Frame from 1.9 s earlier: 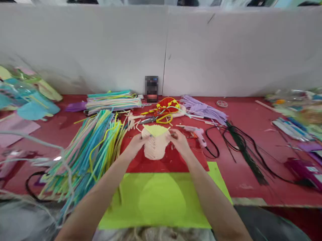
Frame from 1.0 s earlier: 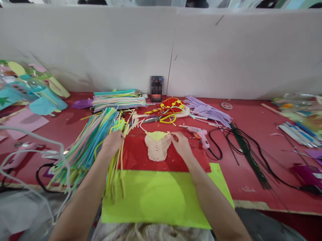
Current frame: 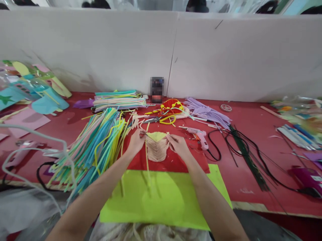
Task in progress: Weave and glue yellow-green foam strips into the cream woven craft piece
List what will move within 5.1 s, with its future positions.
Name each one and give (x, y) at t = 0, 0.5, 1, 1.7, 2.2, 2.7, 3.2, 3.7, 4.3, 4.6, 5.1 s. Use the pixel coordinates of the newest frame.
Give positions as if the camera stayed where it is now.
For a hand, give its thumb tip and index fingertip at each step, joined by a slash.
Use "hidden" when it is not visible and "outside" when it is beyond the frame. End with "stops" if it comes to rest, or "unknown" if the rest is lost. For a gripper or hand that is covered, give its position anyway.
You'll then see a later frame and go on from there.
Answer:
pale yellow-green strip: (147, 153) (141, 147) (173, 136) (180, 136) (178, 133) (178, 134) (176, 133) (179, 131) (183, 130) (185, 129) (186, 128)
left hand: (145, 135)/(145, 133) (142, 131)/(139, 128) (152, 130)/(148, 129) (158, 138)/(155, 135) (157, 140)/(158, 138) (158, 142)/(159, 141) (159, 143)/(159, 142) (153, 134)/(153, 133) (150, 137)/(145, 135) (153, 135)/(149, 132) (157, 136)/(157, 135)
right hand: (167, 135)/(164, 140) (169, 134)/(164, 140) (164, 140)/(159, 135) (166, 136)/(166, 138) (167, 136)/(167, 137) (165, 137)/(166, 139) (165, 138)/(165, 142) (173, 131)/(173, 136) (175, 130)/(174, 135) (174, 131)/(173, 135) (172, 132)/(171, 135)

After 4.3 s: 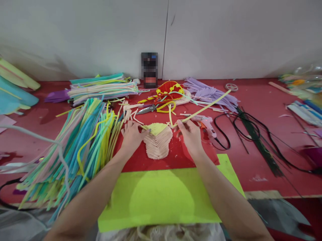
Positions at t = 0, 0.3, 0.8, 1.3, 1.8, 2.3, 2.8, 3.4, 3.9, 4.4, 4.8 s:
cream and yellow woven craft piece: (158, 141) (159, 141) (161, 141) (160, 142) (161, 140) (162, 135) (160, 135) stops
pale yellow-green strip: (188, 118) (190, 117) (192, 116) (176, 122) (182, 119) (188, 123) (184, 122) (179, 124) (179, 123) stops
left hand: (147, 130)/(141, 129) (150, 128)/(145, 125) (156, 130)/(155, 128) (151, 123)/(158, 127) (157, 129)/(158, 127) (153, 126)/(154, 125) (154, 129)/(154, 122) (154, 130)/(153, 126) (149, 126)/(152, 124) (158, 131)/(155, 125) (159, 133)/(157, 127)
right hand: (178, 120)/(177, 126) (177, 121)/(176, 127) (175, 123)/(174, 127) (164, 132)/(164, 138) (167, 129)/(168, 133) (173, 125)/(174, 125) (171, 127)/(174, 126) (170, 127)/(172, 121) stops

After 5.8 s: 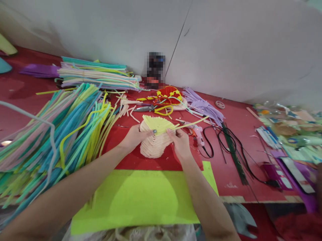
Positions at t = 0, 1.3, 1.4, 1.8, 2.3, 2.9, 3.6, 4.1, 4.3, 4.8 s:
left hand: (156, 132)/(154, 128) (144, 118)/(148, 120) (143, 117)/(148, 120) (145, 121)/(145, 120) (145, 122)/(142, 122) (144, 120)/(140, 120) (155, 130)/(151, 131) (152, 126)/(150, 127) (151, 126)/(150, 127) (159, 137)/(151, 123)
right hand: (167, 131)/(167, 132) (170, 128)/(169, 133) (170, 128)/(170, 133) (171, 127)/(170, 132) (172, 127)/(172, 133) (172, 127)/(171, 132) (173, 127)/(172, 133) (160, 135)/(166, 124) (161, 135)/(163, 127) (165, 130)/(166, 127)

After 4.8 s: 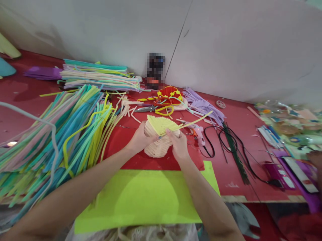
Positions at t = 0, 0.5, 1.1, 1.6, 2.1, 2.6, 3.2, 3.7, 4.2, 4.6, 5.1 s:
cream and yellow woven craft piece: (159, 136) (158, 135) (158, 135) (157, 135) (157, 135) (157, 135) (157, 135) (156, 137) (155, 136) (155, 142) (150, 150)
pale yellow-green strip: (181, 127) (180, 128) (183, 128) (180, 128) (181, 128) (181, 128) (179, 128) (178, 128) (176, 129) (173, 129) (168, 133)
left hand: (160, 137)/(152, 124) (158, 136)/(149, 117) (147, 122)/(144, 120) (146, 121)/(144, 120) (145, 121)/(143, 120) (144, 121)/(142, 120) (144, 121)/(142, 120) (156, 129)/(154, 126) (155, 128)/(152, 125) (153, 127)/(148, 123) (141, 135)/(139, 127)
right hand: (166, 130)/(167, 127) (165, 131)/(166, 127) (164, 132)/(165, 128) (164, 132)/(165, 128) (165, 131)/(165, 127) (165, 131)/(166, 127) (166, 130)/(165, 127) (164, 132)/(165, 129) (168, 130)/(167, 128) (166, 133)/(166, 132) (164, 136)/(163, 137)

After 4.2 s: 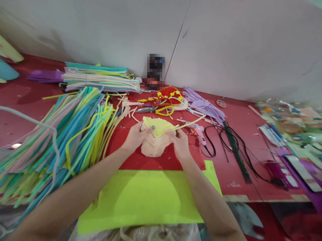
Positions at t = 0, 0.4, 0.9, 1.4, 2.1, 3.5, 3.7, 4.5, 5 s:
cream and yellow woven craft piece: (156, 137) (156, 142) (151, 150) stops
pale yellow-green strip: (177, 129) (174, 129) (168, 133) stops
pink hot glue gun: (198, 130) (198, 130) (198, 130) (198, 130) (198, 129) (202, 123) (199, 124) hidden hidden
short cream strip scrap: hidden hidden hidden hidden hidden (193, 113) (189, 115) (191, 129) hidden
left hand: (156, 128)/(153, 125) (153, 127)/(148, 124) (142, 135)/(140, 127) (154, 152)/(156, 134) (155, 157)/(157, 140) (166, 133)/(171, 123) (180, 123)/(185, 108) (183, 122)/(186, 123) (159, 143)/(163, 142)
right hand: (168, 130)/(168, 128) (167, 133)/(166, 132) (164, 136)/(164, 137) (164, 136)/(162, 138) (200, 129)/(202, 133) (203, 128)/(203, 132) (200, 128)/(200, 133) unknown

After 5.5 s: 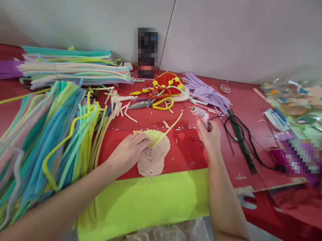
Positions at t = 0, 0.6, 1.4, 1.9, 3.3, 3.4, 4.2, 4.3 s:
pale yellow-green strip: (165, 133) (165, 133) (163, 142) (161, 145) stops
pink hot glue gun: (202, 115) (187, 122) (176, 124) (178, 131) (177, 134) (177, 134) (181, 133) (181, 133)
right hand: (198, 122)/(202, 123) (183, 132)/(189, 128) (175, 134)/(181, 128) (178, 141)/(184, 132) (179, 143)/(183, 137) (179, 144)/(183, 137) (183, 143)/(187, 137) (183, 143)/(188, 137)

